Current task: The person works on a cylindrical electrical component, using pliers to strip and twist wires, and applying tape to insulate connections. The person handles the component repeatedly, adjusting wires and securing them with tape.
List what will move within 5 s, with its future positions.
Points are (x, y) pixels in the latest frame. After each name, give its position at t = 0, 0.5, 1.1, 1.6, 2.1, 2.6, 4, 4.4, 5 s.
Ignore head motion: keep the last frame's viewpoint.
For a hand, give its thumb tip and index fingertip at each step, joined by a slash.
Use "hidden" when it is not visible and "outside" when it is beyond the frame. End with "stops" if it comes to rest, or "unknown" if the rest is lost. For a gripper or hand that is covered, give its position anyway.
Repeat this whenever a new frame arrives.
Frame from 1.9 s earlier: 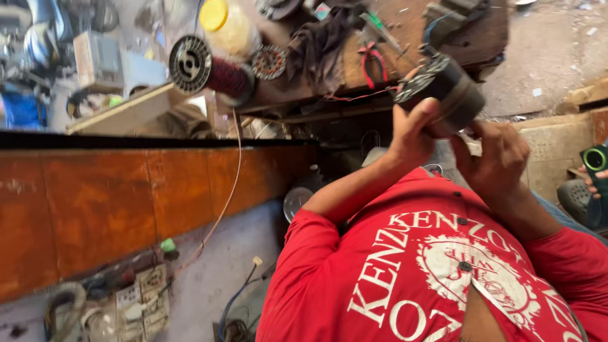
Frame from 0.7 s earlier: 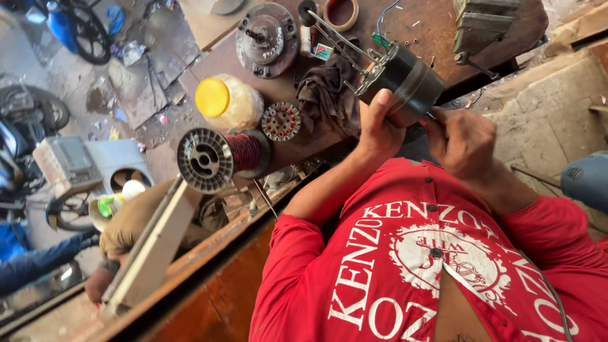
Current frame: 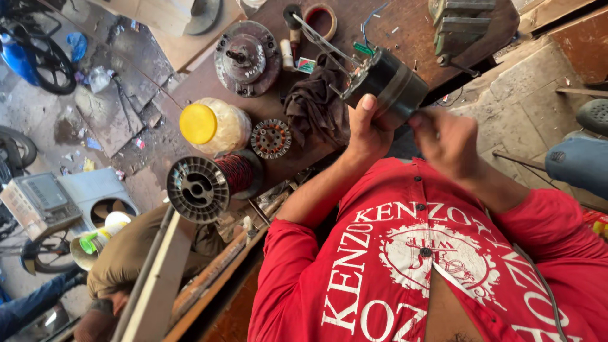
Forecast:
black cylindrical electric motor: (387, 88) (393, 100) (406, 101) (407, 100) (428, 94) (421, 96) (354, 97) (362, 92) (354, 83)
left hand: (366, 100)/(378, 74) (378, 113)/(381, 83) (392, 112)/(397, 83) (412, 106)/(399, 74) (440, 109)/(422, 68) (428, 100)/(403, 73) (343, 125)/(313, 117) (368, 107)/(332, 84) (365, 100)/(329, 74)
right hand: (414, 118)/(417, 122) (418, 130)/(428, 118) (431, 128)/(440, 119) (425, 130)/(419, 129) (438, 130)/(431, 137) (434, 140)/(469, 69) (345, 118)/(362, 76) (393, 119)/(401, 88) (505, 200)/(511, 194)

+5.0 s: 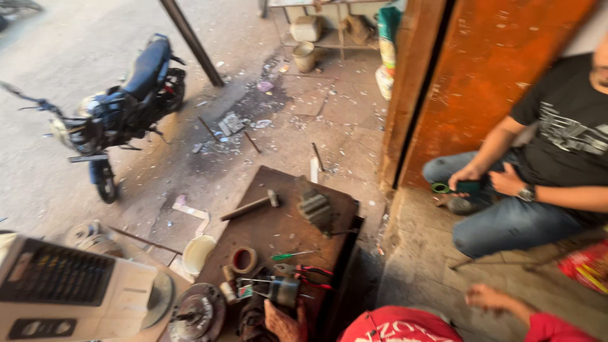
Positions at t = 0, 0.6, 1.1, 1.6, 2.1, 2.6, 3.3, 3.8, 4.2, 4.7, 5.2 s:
black cylindrical electric motor: (284, 291) (275, 288) (265, 290) (263, 292) (262, 294) (264, 295) (263, 293) stops
left hand: (300, 297)/(262, 297) (294, 294)/(253, 293) (286, 292)/(244, 293) stops
right hand: (443, 301)/(448, 291) (437, 305)/(439, 293) (451, 309)/(455, 300) (449, 316)/(454, 309) (441, 315)/(445, 307) stops

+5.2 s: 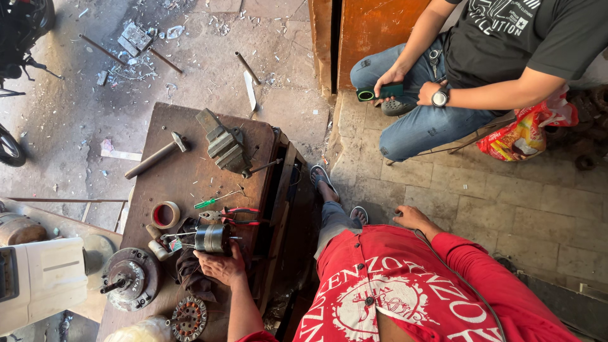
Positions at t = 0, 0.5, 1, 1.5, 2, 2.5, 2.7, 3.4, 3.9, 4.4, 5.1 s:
left hand: (234, 237)/(189, 250) (240, 238)/(197, 252) (231, 236)/(187, 249) (232, 235)/(188, 249) (231, 235)/(184, 248) (234, 242)/(192, 254) (230, 240)/(187, 252) (232, 242)/(189, 254) (234, 242)/(190, 253) (233, 240)/(189, 251) (240, 240)/(202, 243)
right hand: (386, 217)/(390, 208) (386, 214)/(389, 203) (381, 214)/(385, 203) (385, 214)/(389, 203) (378, 215)/(382, 204) (372, 222)/(376, 208) (374, 221)/(376, 208) (383, 221)/(387, 210) (386, 221)/(389, 210) (386, 220)/(389, 210) (381, 215)/(381, 205)

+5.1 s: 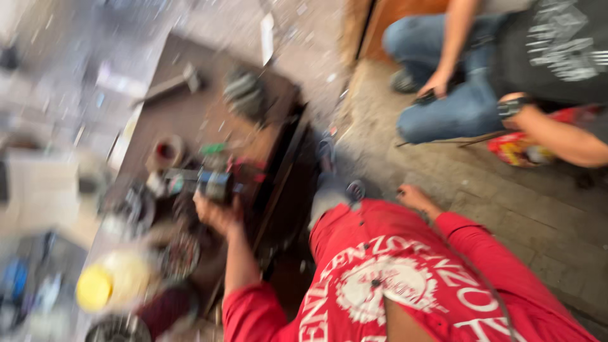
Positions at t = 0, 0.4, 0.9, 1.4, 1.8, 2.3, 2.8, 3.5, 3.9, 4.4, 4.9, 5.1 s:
black cylindrical electric motor: (216, 185) (227, 184) (236, 187) (253, 185) (230, 181) (231, 184) (234, 182) (234, 177) stops
left hand: (237, 191)/(197, 187) (247, 190)/(205, 195) (239, 182)/(247, 183) (249, 176)/(253, 180) (228, 190)/(231, 175) (223, 199)/(227, 172) (227, 197)/(230, 173) (225, 191)/(229, 169) (228, 192)/(231, 169) (226, 189)/(233, 167) (230, 189)/(236, 167) (230, 188)/(236, 166)
right hand: (386, 191)/(387, 182) (375, 183)/(377, 178) (284, 183)/(282, 176) (273, 193)/(275, 188) (259, 187)/(259, 175) (262, 183)/(263, 170) (269, 183)/(276, 191) (272, 188)/(272, 175) (270, 184)/(279, 175) (274, 178)/(281, 185) (274, 185)/(280, 177) (272, 174)/(281, 186)

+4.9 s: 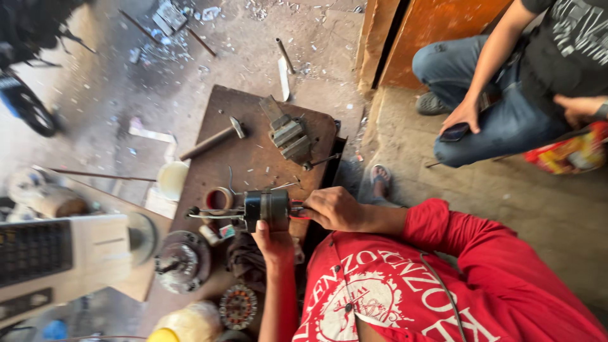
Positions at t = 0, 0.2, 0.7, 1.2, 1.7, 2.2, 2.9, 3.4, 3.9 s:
black cylindrical electric motor: (267, 211) (264, 208) (272, 207) (286, 201) (286, 195) (315, 179) (315, 179) (311, 176) (310, 185)
left hand: (259, 223)/(262, 200) (259, 222)/(262, 198) (265, 216)/(274, 199) (281, 210)/(272, 193) (284, 205)/(276, 192) (315, 190)/(303, 176) (317, 190)/(304, 175) (312, 191)/(299, 178) (308, 199)/(295, 183)
right hand: (302, 215)/(308, 207) (299, 205)/(308, 215) (306, 210)/(301, 198) (312, 206)/(315, 197) (317, 205)/(322, 195) (339, 191)/(352, 183) (339, 192)/(348, 179) (347, 188)/(354, 180) (339, 194)/(349, 185)

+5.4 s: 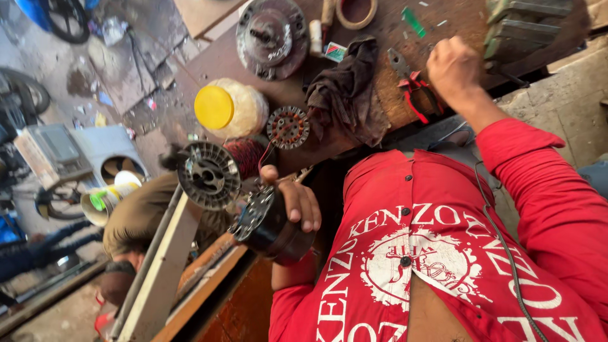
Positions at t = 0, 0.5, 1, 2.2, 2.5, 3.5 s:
black cylindrical electric motor: (274, 226) (299, 194) (314, 167) (379, 113) (383, 115) (350, 131)
left hand: (233, 228)/(273, 171) (259, 200)/(302, 148) (275, 169)/(325, 126) (353, 123)/(351, 83) (360, 129)/(351, 82) (336, 158)/(322, 98)
right hand: (434, 53)/(443, 58) (438, 45)/(441, 41) (435, 47)/(436, 48) (415, 129)/(406, 138) (411, 146)/(427, 127) (388, 135)/(389, 151)

